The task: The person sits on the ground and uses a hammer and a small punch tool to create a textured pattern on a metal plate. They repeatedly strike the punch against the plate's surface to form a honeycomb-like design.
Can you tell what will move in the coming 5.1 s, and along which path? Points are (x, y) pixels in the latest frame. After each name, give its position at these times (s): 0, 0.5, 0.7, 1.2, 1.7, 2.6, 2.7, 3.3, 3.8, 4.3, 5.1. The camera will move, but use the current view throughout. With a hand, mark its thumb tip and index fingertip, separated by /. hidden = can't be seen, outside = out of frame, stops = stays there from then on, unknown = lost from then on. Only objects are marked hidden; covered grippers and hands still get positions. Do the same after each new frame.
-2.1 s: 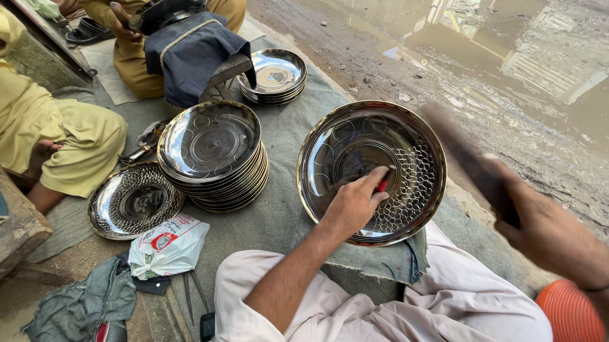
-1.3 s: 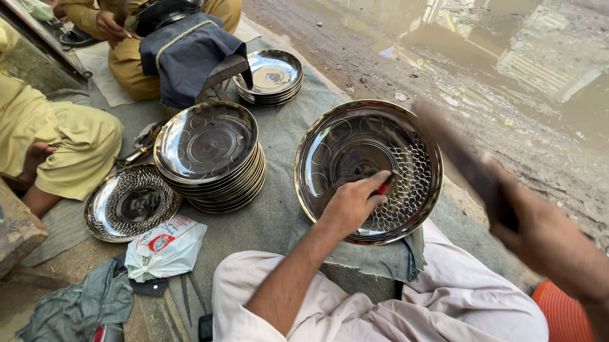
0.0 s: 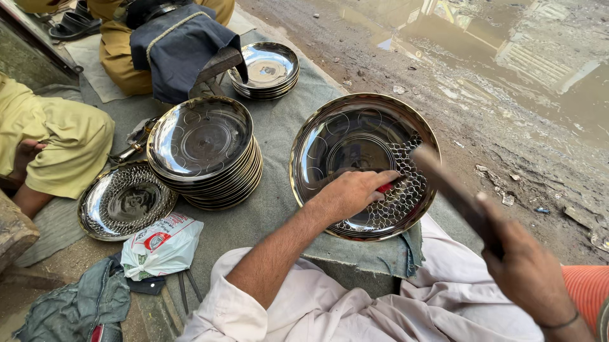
dark wooden hammer stick: (462, 204) (423, 143) (428, 128) (505, 227) (465, 266) (422, 167) (440, 165) (446, 240) (457, 148) (483, 147) (493, 198)
small punch with red grip: (385, 186) (354, 178) (353, 179) (388, 182) (379, 196) (352, 186) (363, 186) (385, 201) (363, 187) (349, 189) (389, 198)
left hand: (385, 200)/(398, 171) (365, 185)/(349, 164) (365, 187)/(352, 168) (388, 193)/(406, 165) (374, 210)/(387, 183) (361, 197)/(351, 176) (367, 198)/(364, 173) (382, 211)/(395, 193) (371, 201)/(363, 182) (363, 197)/(344, 177) (390, 211)/(396, 183)
right hand: (475, 249)/(489, 198) (469, 170)/(434, 139) (461, 172)/(444, 112) (468, 255)/(501, 225) (446, 302)/(468, 271) (463, 189)/(429, 149) (457, 223)/(449, 159) (449, 284)/(468, 235) (468, 199)/(454, 146) (437, 150)/(400, 126) (481, 250)/(500, 196)

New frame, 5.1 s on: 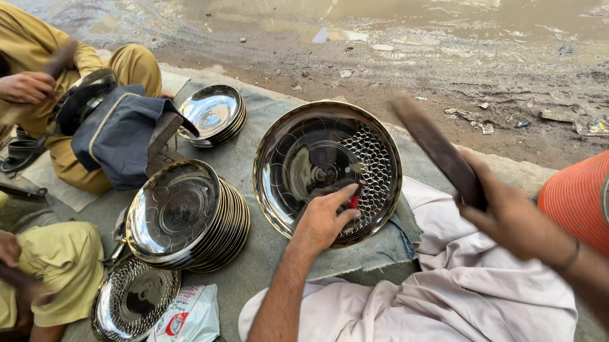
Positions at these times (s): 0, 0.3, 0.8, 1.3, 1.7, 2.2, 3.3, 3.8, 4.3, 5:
dark wooden hammer stick: (445, 159) (442, 253) (457, 246) (437, 216) (401, 154) (400, 145) (427, 213) (432, 185) (338, 164) (432, 153)
small punch with red grip: (355, 199) (368, 219) (365, 202) (353, 202) (326, 200) (314, 205) (356, 205) (323, 206) (319, 210) (344, 192)
left hand: (360, 212)/(355, 183) (362, 232)/(378, 210) (362, 216)/(373, 189) (356, 212)/(362, 186) (335, 207)/(316, 189) (329, 207)/(310, 199) (359, 216)/(362, 187) (337, 210)/(318, 199) (334, 207)/(313, 205) (354, 203)/(342, 180)
right hand: (457, 211)/(450, 155) (461, 301)/(464, 245) (462, 294)/(473, 242) (452, 255)/(450, 207) (426, 167)/(379, 137) (377, 149)/(340, 141) (454, 251)/(436, 194) (433, 185)/(385, 162) (344, 169)/(299, 158) (449, 158)/(402, 144)

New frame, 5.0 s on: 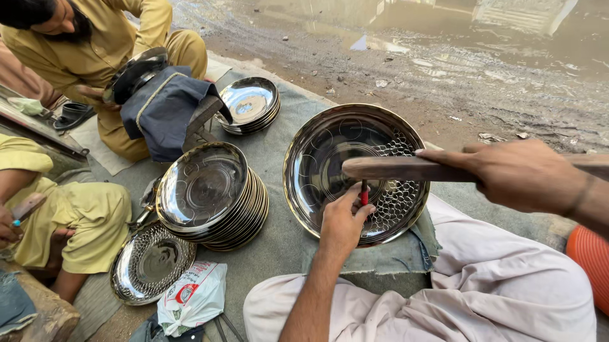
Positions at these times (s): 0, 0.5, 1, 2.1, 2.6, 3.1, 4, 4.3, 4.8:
dark wooden hammer stick: (462, 168) (480, 199) (477, 253) (405, 140) (431, 146) (509, 263) (438, 170) (481, 237) (463, 209)
small punch with red grip: (364, 195) (384, 205) (371, 202) (343, 201) (334, 208) (355, 187) (353, 186) (370, 199) (360, 196)
left hand: (373, 207)/(365, 184) (385, 221)/(392, 193) (370, 215)/(383, 187) (353, 210)/(339, 184) (347, 210)/(326, 195) (360, 198)/(353, 176) (360, 194)/(349, 170) (366, 212)/(380, 185) (361, 208)/(366, 178)
right hand: (478, 175)/(431, 155) (487, 255)/(499, 195) (474, 299)/(494, 255) (434, 184)/(412, 125) (402, 156)/(366, 156) (491, 292)/(517, 252) (447, 194)/(413, 149) (464, 265)/(487, 210) (468, 255)/(470, 200)

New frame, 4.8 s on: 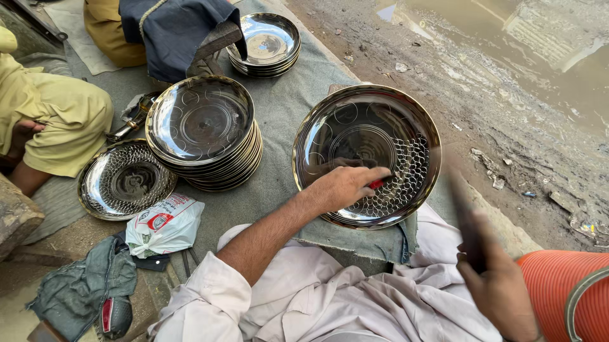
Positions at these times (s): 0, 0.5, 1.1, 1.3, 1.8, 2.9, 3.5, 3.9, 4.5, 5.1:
dark wooden hammer stick: (466, 223) (452, 266) (446, 221) (445, 209) (404, 143) (441, 255) (462, 194) (387, 135) (444, 188) (461, 239)
small punch with red grip: (378, 183) (381, 185) (376, 182) (376, 181) (340, 175) (371, 189) (359, 179) (334, 176) (366, 185) (348, 178)
left hand: (375, 195)/(389, 168) (376, 194)/(396, 176) (373, 192)/(388, 170) (370, 191)/(383, 170) (348, 185)/(337, 164) (366, 199)/(382, 183) (360, 189)/(363, 166) (344, 184)/(330, 166) (362, 198)/(368, 171) (351, 189)/(348, 162)
right hand: (455, 263)/(477, 218) (428, 296)/(465, 267) (456, 257)/(480, 213) (455, 246)/(473, 198) (446, 184)/(412, 141) (434, 292)/(460, 254) (453, 223)/(470, 164) (417, 168)/(392, 115) (461, 234)/(464, 175) (444, 277)/(475, 238)

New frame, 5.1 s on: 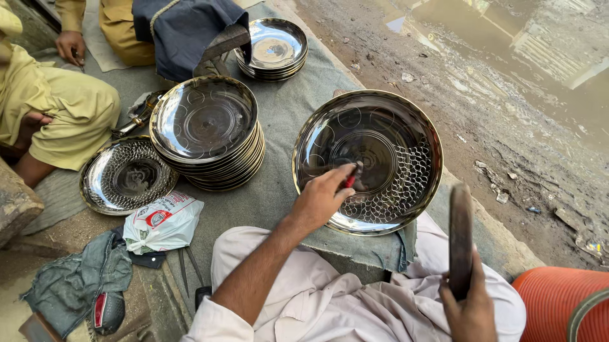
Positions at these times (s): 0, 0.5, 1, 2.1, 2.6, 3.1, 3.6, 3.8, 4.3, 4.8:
dark wooden hammer stick: (461, 249) (450, 178) (430, 163) (448, 266) (464, 217) (395, 137) (439, 168) (437, 170) (491, 281) (490, 213)
small punch with red grip: (350, 179) (346, 178) (329, 188) (377, 205) (343, 179) (338, 184) (341, 181) (366, 180) (399, 210) (367, 186)
left hand: (353, 189)/(352, 163) (351, 190)/(342, 165) (342, 192)/(327, 178) (369, 217)/(391, 201) (353, 191)/(341, 165) (349, 193)/(336, 173) (352, 186)/(342, 164) (371, 193)/(368, 163) (391, 217)/(415, 202) (377, 197)/(365, 171)
right hand: (440, 286)/(475, 248) (454, 198)/(426, 156) (416, 168)/(383, 141) (434, 292)/(459, 255) (450, 257)/(484, 217) (434, 160)/(394, 137) (422, 204)/(453, 161) (421, 208)/(455, 174) (454, 295)/(492, 264) (483, 222)/(462, 175)

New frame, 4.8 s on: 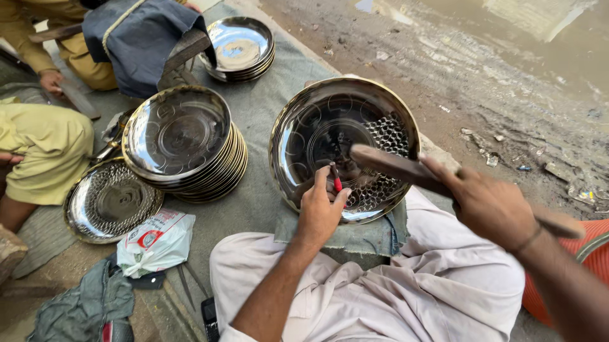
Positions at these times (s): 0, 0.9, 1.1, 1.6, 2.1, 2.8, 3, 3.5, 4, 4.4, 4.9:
dark wooden hammer stick: (457, 188) (446, 199) (430, 240) (448, 254) (462, 192) (457, 160) (449, 189) (474, 256) (450, 200) (448, 142) (434, 132)
small punch with red grip: (337, 181) (366, 191) (372, 205) (380, 205) (357, 180) (348, 178) (364, 183) (377, 193) (366, 185) (338, 178) (338, 178)
left hand: (348, 191)/(333, 167) (367, 205)/(377, 174) (366, 217)/(386, 197) (370, 212)/(394, 198) (359, 195)/(359, 166) (357, 191)/(348, 166) (367, 198)/(366, 171) (373, 202)/(392, 181) (368, 196)/(377, 166) (350, 186)/(338, 167) (349, 186)/(335, 166)
right hand: (452, 198)/(425, 155) (457, 249)/(452, 192) (438, 279)/(460, 235) (436, 284)/(468, 244) (451, 222)/(455, 179) (449, 169)/(413, 125) (463, 213)/(451, 154) (454, 272)/(484, 234) (461, 232)/(454, 185) (436, 156)/(398, 112) (428, 152)/(386, 113)

